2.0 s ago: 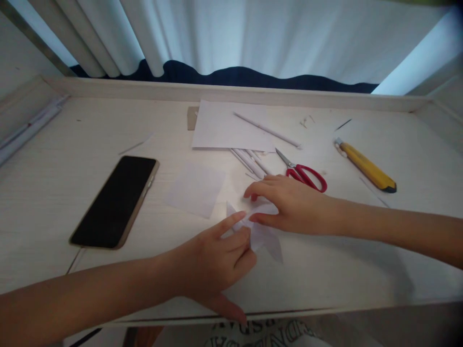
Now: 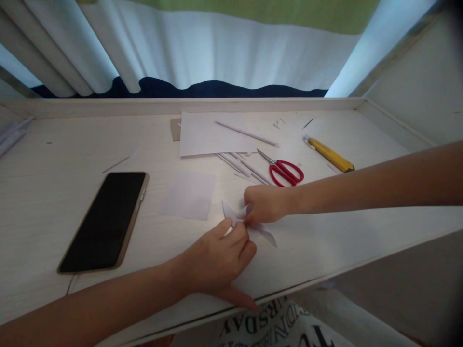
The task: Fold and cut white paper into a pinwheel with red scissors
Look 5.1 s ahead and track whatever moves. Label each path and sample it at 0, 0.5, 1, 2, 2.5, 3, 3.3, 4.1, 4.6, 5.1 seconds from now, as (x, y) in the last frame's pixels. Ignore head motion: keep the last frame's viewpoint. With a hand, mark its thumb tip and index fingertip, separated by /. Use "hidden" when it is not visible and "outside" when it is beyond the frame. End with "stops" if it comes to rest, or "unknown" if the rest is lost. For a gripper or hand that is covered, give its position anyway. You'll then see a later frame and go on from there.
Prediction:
white paper pinwheel: (243, 218) (245, 215) (255, 199) (252, 185) (253, 177) (265, 161) (268, 171) (257, 192) (256, 194) (251, 190)
left hand: (264, 319)/(244, 250) (263, 314)/(246, 247) (245, 213)/(232, 177) (251, 187)/(253, 190) (251, 180)/(253, 184) (265, 164)/(267, 170) (266, 171)/(268, 176) (259, 193)/(257, 193) (254, 189)/(253, 188) (254, 193)/(252, 189)

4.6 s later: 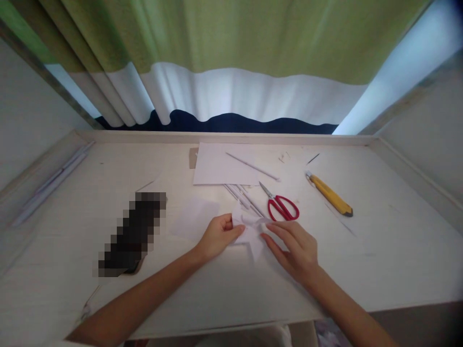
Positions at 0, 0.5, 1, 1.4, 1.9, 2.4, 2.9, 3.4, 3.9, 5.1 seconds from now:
right hand: (268, 241)/(265, 229) (260, 247)/(250, 239) (264, 234)/(268, 221) (262, 224)/(269, 212) (258, 240)/(254, 236) (254, 242)/(249, 236) (255, 242)/(248, 236) (255, 244)/(247, 235) (256, 247)/(247, 240) (263, 244)/(255, 236)

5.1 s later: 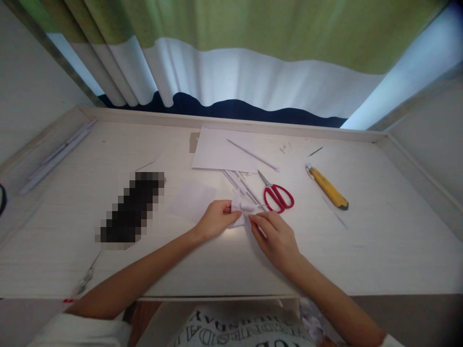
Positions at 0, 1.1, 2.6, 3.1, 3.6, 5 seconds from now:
right hand: (254, 226)/(247, 218) (254, 223)/(244, 217) (247, 220)/(244, 220) stops

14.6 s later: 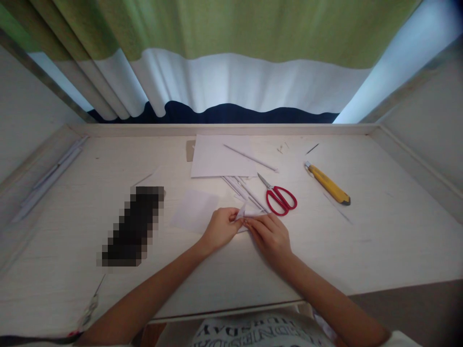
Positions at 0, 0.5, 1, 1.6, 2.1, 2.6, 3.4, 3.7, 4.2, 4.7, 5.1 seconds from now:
right hand: (249, 226)/(246, 223) (254, 229)/(244, 220) (249, 230)/(249, 228) (249, 228)/(250, 223) (249, 229)/(245, 221) (250, 227)/(245, 221) (250, 228)/(245, 222) (250, 227)/(245, 222) (250, 227)/(245, 221) (277, 218)/(273, 217) (283, 222)/(283, 217)

